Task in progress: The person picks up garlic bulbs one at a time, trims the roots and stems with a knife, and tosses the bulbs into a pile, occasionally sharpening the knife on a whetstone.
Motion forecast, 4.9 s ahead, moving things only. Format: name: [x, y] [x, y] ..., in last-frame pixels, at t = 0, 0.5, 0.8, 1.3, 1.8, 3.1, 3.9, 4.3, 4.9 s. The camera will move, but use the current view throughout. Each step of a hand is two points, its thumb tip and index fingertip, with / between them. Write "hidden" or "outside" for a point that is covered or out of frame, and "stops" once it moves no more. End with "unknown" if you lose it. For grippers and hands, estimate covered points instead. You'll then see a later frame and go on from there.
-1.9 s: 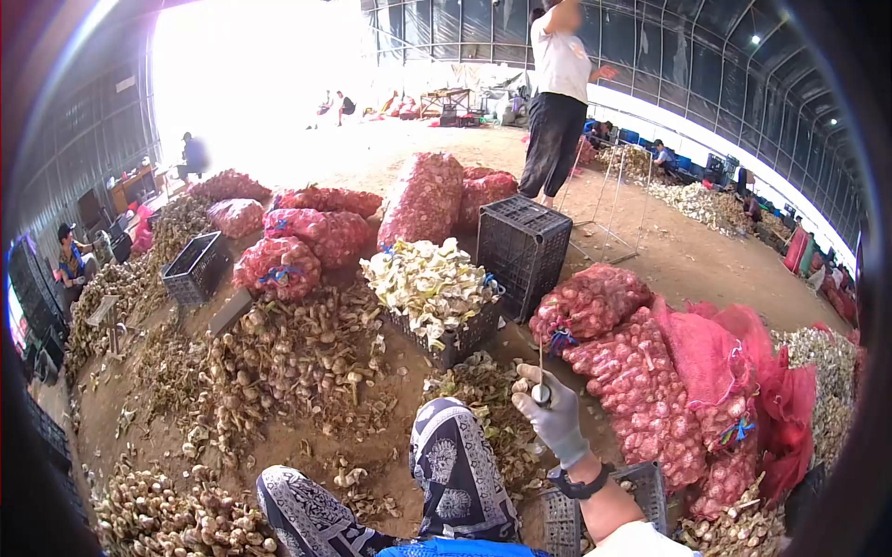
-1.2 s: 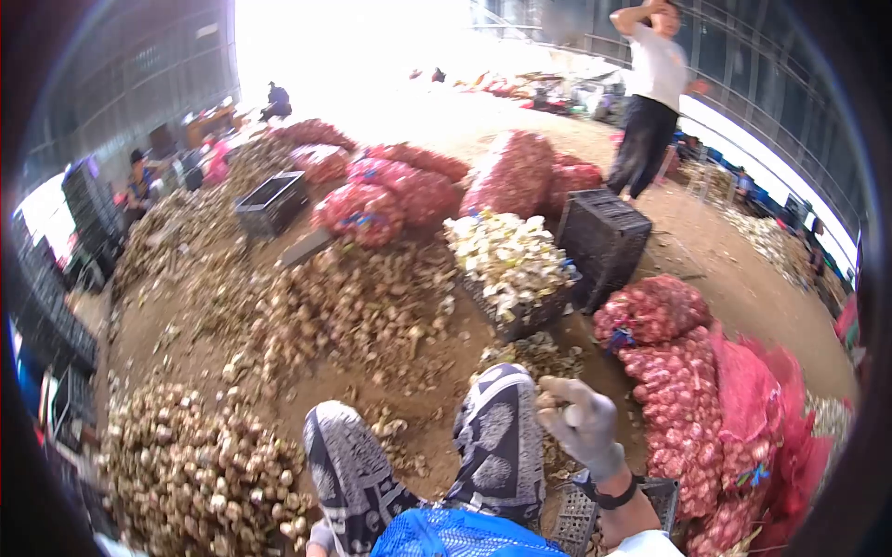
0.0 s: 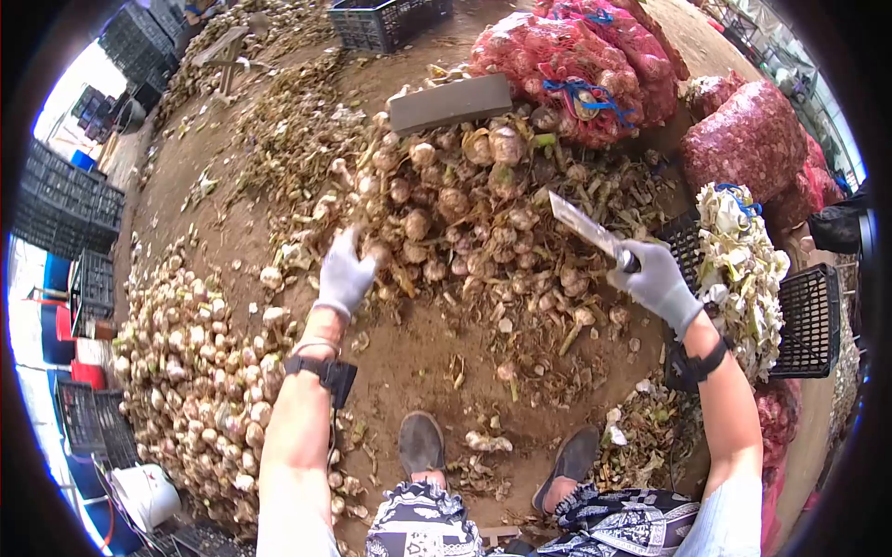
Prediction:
broad-bladed knife: [596, 237] [663, 248] [682, 232] [749, 414] hidden outside outside [617, 526] outside
rectangular whetstone: [450, 103] [466, 98] [454, 175] [404, 432] hidden outside outside outside outside
left hand: [378, 249]/[360, 223] [445, 123]/[435, 85] [460, 181]/[452, 179] [343, 439]/[410, 392] unknown
right hand: [612, 275]/[612, 247] [649, 287]/[652, 269] [660, 276]/[656, 263] [695, 481]/[698, 450] unknown

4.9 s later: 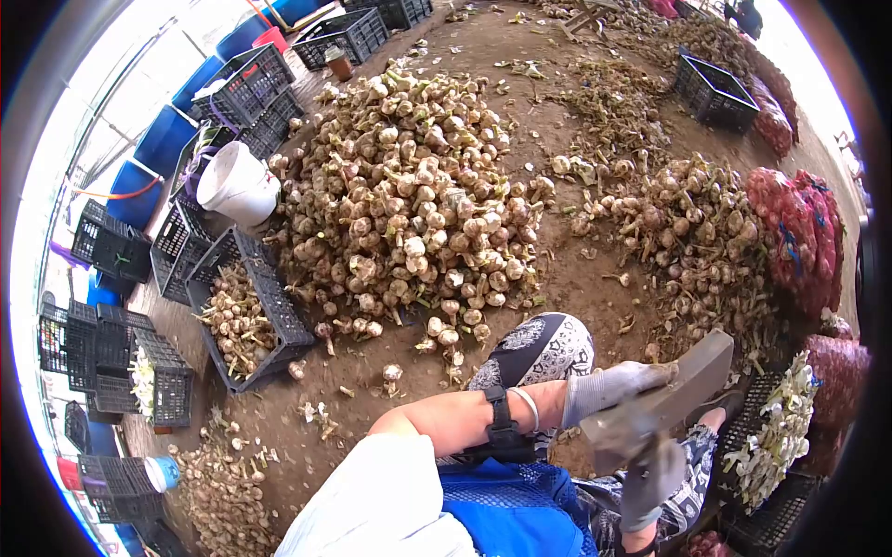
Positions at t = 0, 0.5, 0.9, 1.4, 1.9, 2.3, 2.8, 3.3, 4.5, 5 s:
broad-bladed knife: [630, 429] [635, 416] [695, 406] [712, 416] [680, 440] [678, 456] [712, 431] [767, 489] hidden hidden
rectangular whetstone: [666, 400] [647, 391] [660, 402] [655, 398] [671, 402] [686, 396] [699, 399] [757, 437] hidden [767, 467]
left hand: [674, 372]/[678, 392] [651, 367]/[663, 394] [679, 374]/[676, 406] [667, 366]/[664, 391] [685, 378]/[680, 398] [691, 384]/[686, 414] [716, 381]/[713, 407] [737, 415]/[737, 417] [670, 344]/[699, 340] [615, 321]/[631, 304]
right hand: [651, 450]/[661, 427] [642, 449]/[649, 432] [686, 443]/[705, 425] [688, 470]/[679, 461] [678, 473]/[665, 465] [665, 482]/[691, 464] [681, 467]/[696, 437] [755, 488]/[756, 478] [806, 447]/[808, 443] unknown

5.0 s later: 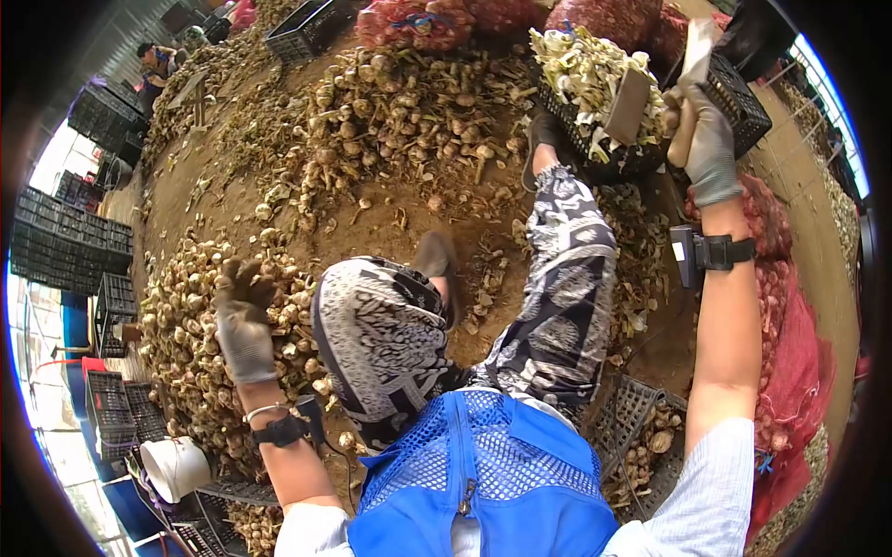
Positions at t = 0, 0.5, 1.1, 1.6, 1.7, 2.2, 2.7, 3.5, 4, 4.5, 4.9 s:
broad-bladed knife: [693, 70] [427, 163] [467, 166] [426, 165] [416, 159] [375, 168] [415, 211] [353, 258] [391, 236] [395, 237] [391, 243]
pale garlic bulb: hidden hidden hidden [370, 195] [371, 195] [365, 211] [353, 243] [352, 246] [338, 245] [347, 254] [304, 257]
left hand: [225, 285]/[241, 258] [320, 287]/[320, 285] [314, 160]/[310, 172] [381, 194]/[365, 190] [379, 193]/[367, 192] [374, 225]/[369, 205] [360, 246]/[353, 236] [356, 256]/[356, 243] [335, 242]/[350, 247] [353, 258]/[357, 253] [323, 265]/[328, 257]
right hand: [682, 81]/[674, 89] [410, 173]/[414, 167] [452, 192]/[459, 190] [412, 188]/[420, 185] [401, 184]/[407, 185] [363, 195]/[363, 194] [408, 230]/[415, 232] [376, 251]/[374, 242] [406, 244]/[407, 240] [411, 246]/[412, 243] [413, 254]/[411, 249]

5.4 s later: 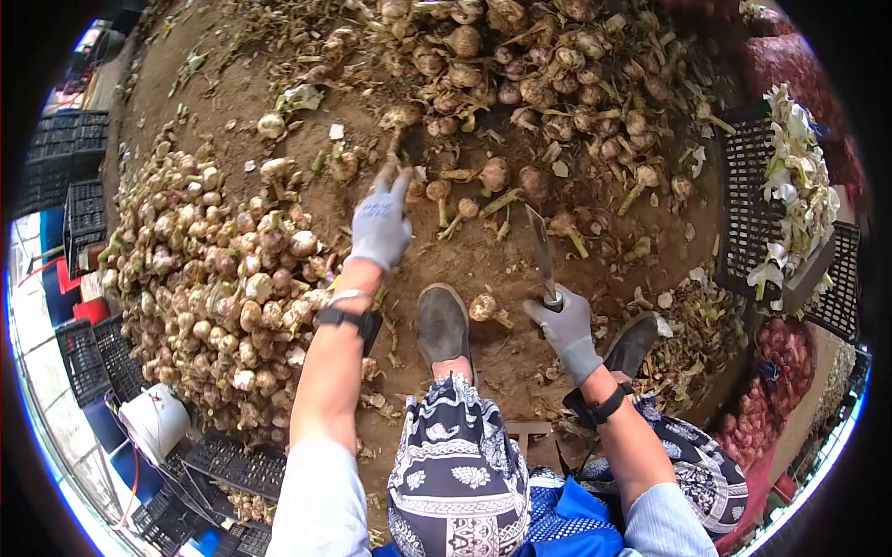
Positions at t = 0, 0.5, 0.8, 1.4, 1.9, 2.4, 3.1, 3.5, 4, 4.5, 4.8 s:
broad-bladed knife: [542, 258] [523, 199] [447, 304] [495, 260] [469, 291] [556, 273] [564, 190] [481, 251] [569, 216] [563, 184] [470, 262]
tan garlic bulb: [414, 187] [462, 251] [451, 275] [466, 301] [434, 306] [191, 342] hidden hidden hidden hidden hidden
small garlic bulb: [438, 189] [438, 189] [438, 189] [438, 189] [438, 189] [438, 189] [487, 220] [417, 234] hidden hidden hidden
pinkish garlic bulb: [493, 174] [493, 174] [493, 174] [493, 174] [493, 174] [493, 174] [493, 174] [493, 174] [493, 174] [488, 220] [476, 238]
left hand: [398, 213]/[406, 170] [482, 268]/[467, 237] [461, 311]/[453, 275] [478, 322]/[476, 290] [452, 343]/[467, 329] [200, 339]/[191, 334] [495, 242]/[478, 201] [431, 253]/[420, 235] [491, 199]/[471, 159] [505, 231]/[488, 201] [479, 278]/[475, 240]
right hand: [526, 304]/[532, 298] [484, 241]/[482, 235] [495, 305]/[492, 289] [526, 288]/[520, 272] [508, 315]/[503, 305] [545, 318]/[551, 313] [519, 226]/[518, 221] [504, 275]/[505, 254] [539, 259]/[546, 248] [517, 214]/[517, 201] [518, 269]/[515, 250]

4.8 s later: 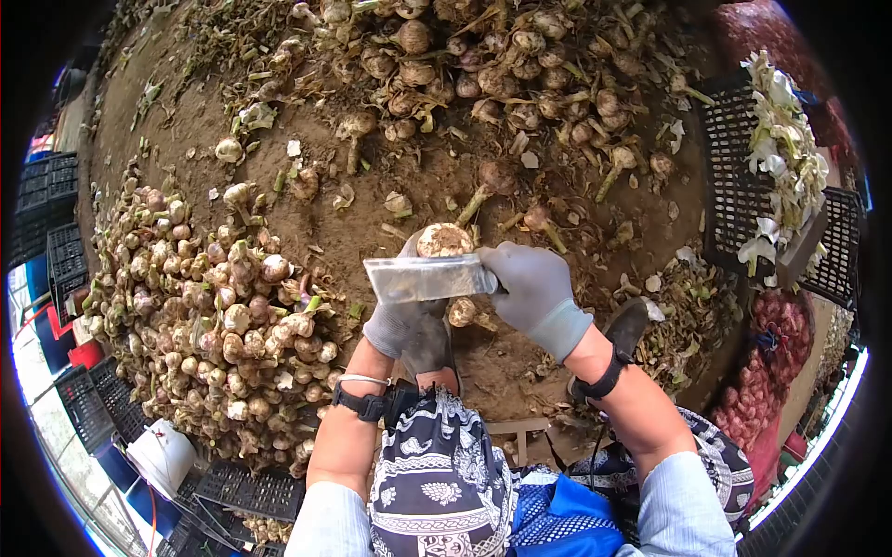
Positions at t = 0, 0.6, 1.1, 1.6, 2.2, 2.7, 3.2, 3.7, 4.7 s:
broad-bladed knife: [438, 277] [432, 303] [464, 270] [505, 247] [465, 155] [410, 293] [462, 250] [490, 228] [445, 235]
pinkish garlic bulb: [445, 245] [431, 275] [370, 316] hidden hidden hidden hidden hidden hidden
large dirty garlic bulb: [355, 125] [355, 125] [355, 125] [355, 125] [426, 232] [423, 266] [417, 290] hidden hidden
brown garlic bulb: [400, 130] [400, 130] [400, 130] [400, 130] [400, 130] [400, 130] [400, 130] [400, 130] [428, 251]
left hand: [450, 291]/[443, 250] [441, 317]/[433, 262] [407, 357]/[412, 355] [324, 202]/[295, 180] [439, 248]/[427, 209] [424, 305]/[428, 279] [437, 322]/[438, 291] [269, 331]/[246, 314] [446, 268]/[431, 231]
right hand: [489, 278]/[484, 259] [479, 286]/[474, 274] [491, 292]/[490, 284] [498, 298]/[504, 288] [435, 209]/[436, 196] [463, 293]/[457, 277] [492, 281]/[483, 267] [479, 283]/[484, 271] [475, 255]/[466, 237]

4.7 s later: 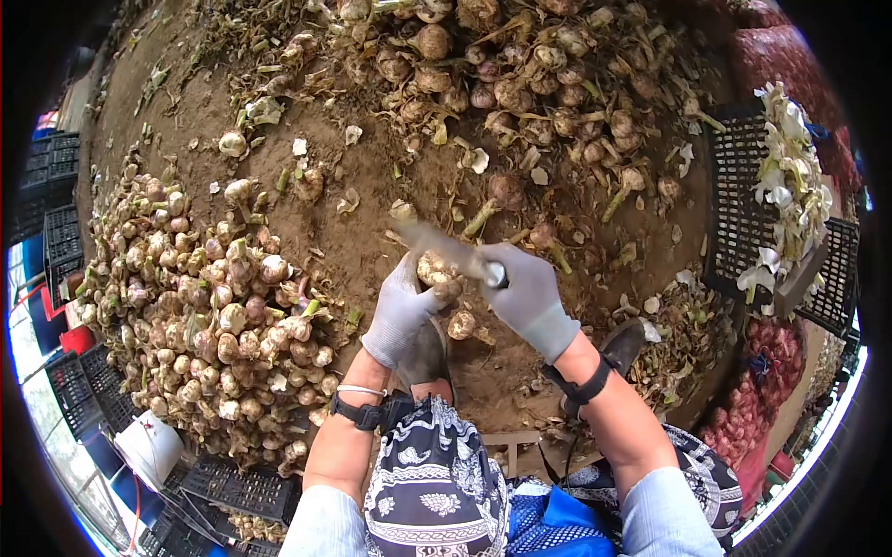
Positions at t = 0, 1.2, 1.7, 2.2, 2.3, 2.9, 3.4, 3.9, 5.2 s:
broad-bladed knife: [453, 251] [425, 297] [542, 265] [570, 211] [545, 210] [433, 321] [448, 274] [585, 239] [418, 328]
brown garlic bulb: [438, 269] [411, 301] hidden hidden hidden hidden hidden hidden hidden
reddish garlic bulb: [506, 191] [506, 191] [506, 191] [501, 253] [482, 255] [439, 283] [430, 312] hidden hidden
small pinkish garlic bulb: [544, 233] [544, 233] [544, 233] [544, 233] [544, 233] [544, 233] [544, 233] [544, 236] [429, 297]
left hand: [453, 285]/[439, 245] [429, 339]/[444, 317] [452, 260]/[429, 226] [501, 281]/[491, 238] [496, 287]/[479, 237] [450, 323]/[443, 276] [442, 338]/[455, 304] [248, 373]/[217, 354] [437, 324]/[436, 289]
right hand: [482, 273]/[474, 254] [470, 314]/[458, 301] [508, 313]/[513, 306] [525, 250]/[527, 237] [500, 258]/[505, 237] [492, 317]/[488, 302] [483, 304]/[478, 291] [558, 259]/[567, 253] [473, 327]/[465, 307]

